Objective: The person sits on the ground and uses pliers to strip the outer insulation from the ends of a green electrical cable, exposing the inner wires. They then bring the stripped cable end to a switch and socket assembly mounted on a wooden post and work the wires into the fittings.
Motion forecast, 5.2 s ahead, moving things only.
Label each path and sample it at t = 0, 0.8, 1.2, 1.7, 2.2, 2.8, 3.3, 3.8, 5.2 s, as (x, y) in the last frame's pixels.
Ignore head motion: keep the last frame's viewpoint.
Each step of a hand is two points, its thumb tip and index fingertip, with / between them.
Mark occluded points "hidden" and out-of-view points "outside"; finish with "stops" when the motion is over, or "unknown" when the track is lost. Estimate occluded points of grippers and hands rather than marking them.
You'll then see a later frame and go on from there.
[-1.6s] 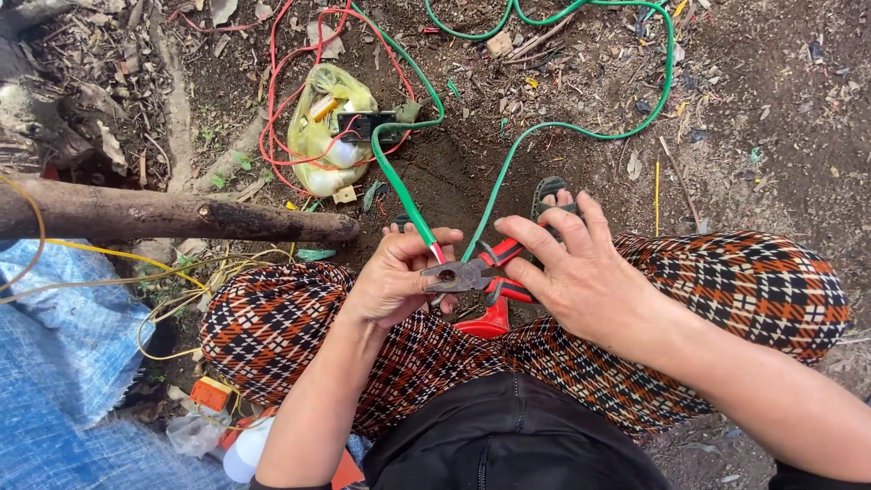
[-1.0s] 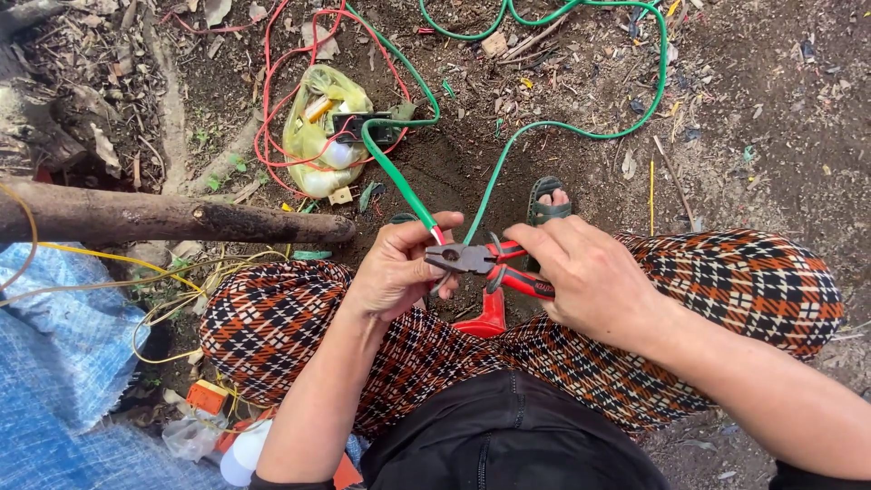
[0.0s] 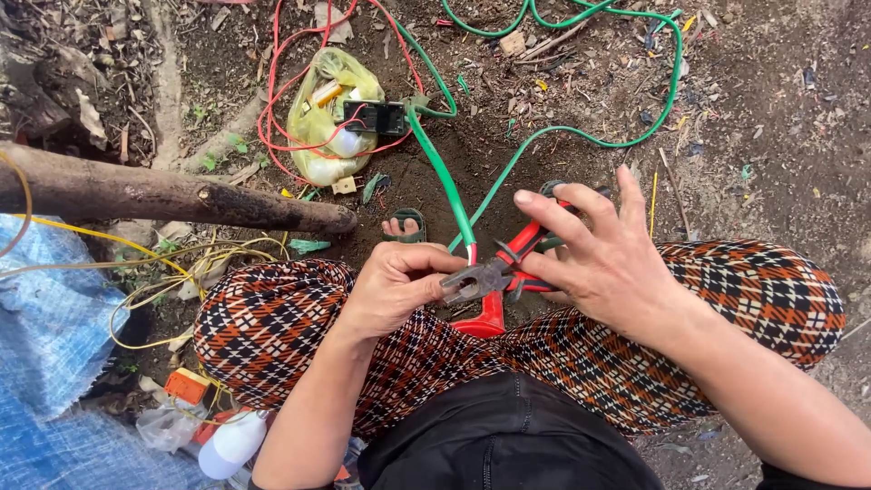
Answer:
red-handled pliers: (509, 269) (507, 261) (515, 242) (500, 257) (506, 262) (524, 247) stops
green electrical cable: (465, 231) (440, 218) (423, 213) (415, 222) (425, 224) (447, 207) (438, 213) stops
left hand: (461, 281)/(469, 271) (456, 266)/(469, 250) (448, 260)/(458, 248) (451, 255)/(453, 248) (464, 257)/(464, 250) (474, 241)/(481, 235) (477, 237)/(477, 219) (475, 236)/(474, 217) (474, 250)/(474, 240)
right hand: (541, 280)/(521, 252) (529, 285)/(516, 265) (529, 298)/(527, 286) (562, 281)/(510, 263) (545, 274)/(528, 263) (555, 275)/(544, 266) (566, 265)/(562, 251) (565, 255)/(559, 251) (547, 263)/(554, 223)

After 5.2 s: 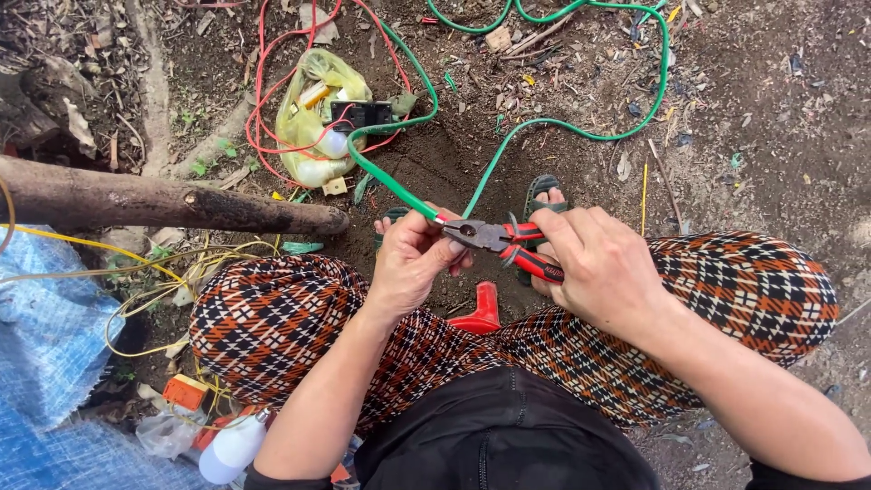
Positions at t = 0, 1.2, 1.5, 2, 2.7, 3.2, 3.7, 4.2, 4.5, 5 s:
red-handled pliers: (510, 242) (478, 262) (469, 269) (473, 278) (472, 291) (466, 264) (484, 267) (534, 228) (492, 237) (483, 249)
green electrical cable: (425, 211) (411, 222) (415, 232) (423, 240) (431, 252) (417, 221) (403, 217) (388, 210) (394, 205) (410, 207)
left hand: (460, 243)/(460, 233) (413, 275)/(416, 268) (415, 284)/(413, 277) (405, 296)/(416, 290) (430, 306)/(425, 303) (418, 269)/(422, 265) (412, 268)/(419, 266) (395, 254)/(409, 258) (405, 248)/(417, 253) (422, 258)/(424, 259)
right hand: (534, 253)/(539, 214) (495, 294)/(466, 260) (517, 263)/(477, 264) (507, 254)/(498, 264) (505, 269)/(510, 273) (484, 261)/(468, 229) (492, 299)/(451, 263) (532, 322)/(506, 294) (505, 261)/(467, 234) (525, 282)/(491, 249)

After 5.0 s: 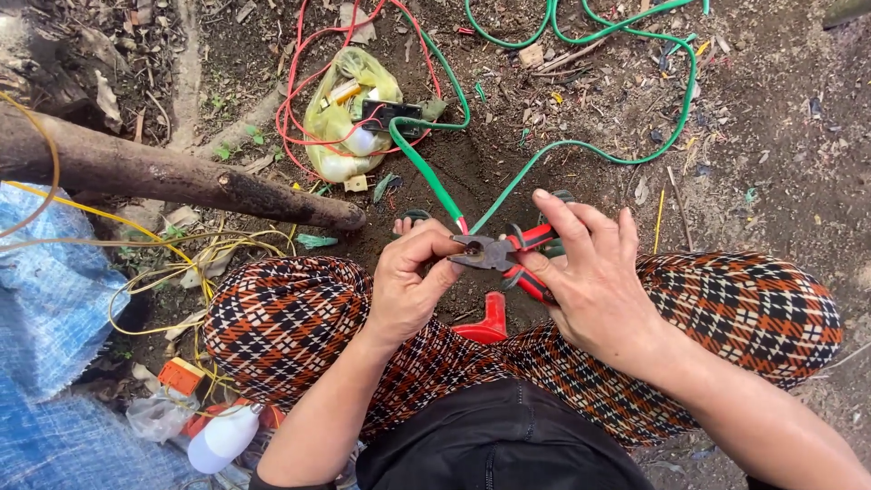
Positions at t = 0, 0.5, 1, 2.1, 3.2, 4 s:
red-handled pliers: (514, 257) (515, 268) (531, 258) (537, 224) (510, 275) (524, 249)
green electrical cable: (453, 210) (460, 213) (460, 205) (410, 192) (430, 243) (424, 223)
left hand: (462, 259)/(460, 261) (472, 252)/(472, 259) (482, 243)/(486, 249) (428, 219)/(435, 228) (433, 282)/(442, 272) (450, 261)/(447, 243)
right hand: (552, 294)/(524, 258) (549, 303)/(538, 283) (542, 321)/(506, 286) (535, 280)/(524, 225) (546, 310)/(541, 281) (542, 291)/(549, 255)

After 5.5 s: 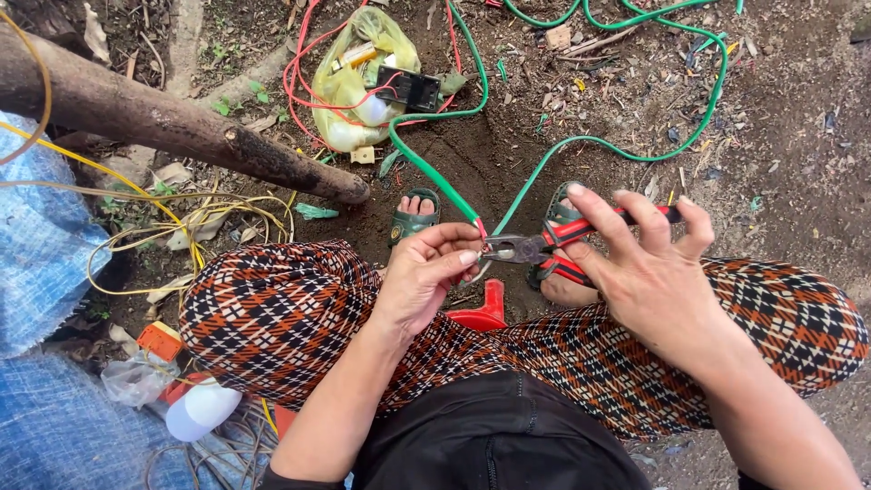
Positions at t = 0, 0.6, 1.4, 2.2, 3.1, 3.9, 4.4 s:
red-handled pliers: (550, 249) (546, 250) (543, 263) (530, 274) (529, 270) stops
left hand: (476, 256)/(478, 234) (477, 252)/(481, 234) (454, 224)/(469, 220) (472, 231)/(479, 221) (472, 232)/(484, 221) (474, 232)/(486, 221) (464, 228)/(477, 222)
right hand: (607, 259)/(581, 255) (581, 266)/(571, 240) (554, 310)/(536, 280) (544, 332)/(520, 291) (539, 331)/(520, 305) (537, 310)/(528, 299) (540, 321)/(525, 282)

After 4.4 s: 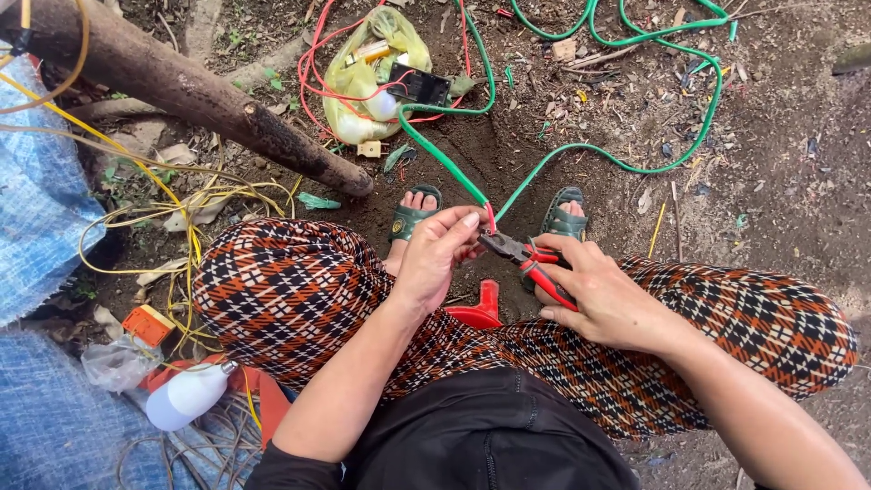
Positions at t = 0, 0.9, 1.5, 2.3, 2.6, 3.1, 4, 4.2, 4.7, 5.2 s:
red-handled pliers: (531, 257) (563, 247) (550, 249) (561, 248) (564, 233) (552, 227) (545, 187) (543, 183) (563, 166) (561, 156)
green electrical cable: (480, 197) (488, 205) (514, 211) (519, 215) (505, 198) (467, 123) (520, 53) (514, 57) (500, 54) (512, 60)
left hand: (473, 218)/(486, 214) (484, 225)/(500, 225) (520, 232)/(527, 231) (525, 237)/(530, 239) (508, 218)/(521, 221) (462, 199)/(465, 151) (507, 133)/(517, 88) (498, 127)/(508, 92) (481, 122)/(489, 86) (496, 127)/(503, 90)
right hand: (542, 312)/(529, 275) (613, 269)/(590, 248) (619, 266)/(569, 212) (607, 263)/(609, 239) (641, 248)/(593, 214) (560, 290)/(526, 234) (546, 254)/(512, 203) (545, 251)/(513, 194) (582, 191)/(578, 168) (610, 173)/(583, 153)

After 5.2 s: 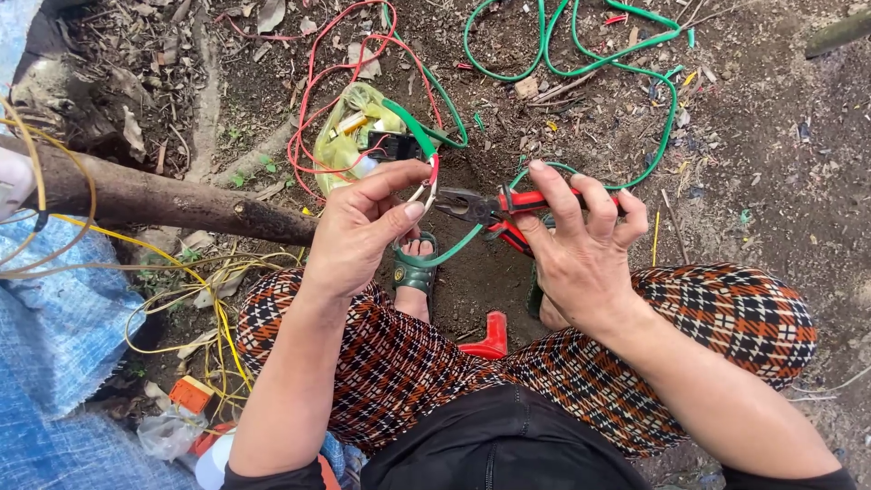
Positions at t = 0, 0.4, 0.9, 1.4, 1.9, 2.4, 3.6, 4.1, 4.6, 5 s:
red-handled pliers: (501, 212) (501, 216) (507, 205) (495, 188) (351, 182) (279, 160) (281, 179) (291, 187) (281, 201) (279, 203)
green electrical cable: (429, 148) (439, 152) (439, 146) (421, 132) (291, 201) (243, 200) (260, 216) (240, 233) (233, 243) (241, 240)
left hand: (425, 206)/(429, 172) (436, 216)/(438, 178) (442, 211)/(440, 169) (370, 242)/(364, 195) (293, 222)/(264, 191) (189, 264)/(170, 236) (245, 200)/(252, 191) (248, 213)/(239, 211) (241, 225)/(230, 222) (248, 221)/(238, 220)
right hand: (549, 220)/(518, 208) (553, 231)/(511, 202) (544, 204)/(528, 197) (530, 200)/(515, 199) (396, 191)/(391, 192) (323, 180)/(327, 166) (320, 190)/(323, 184) (336, 197)/(331, 192) (327, 201)/(305, 194) (325, 205)/(304, 202)

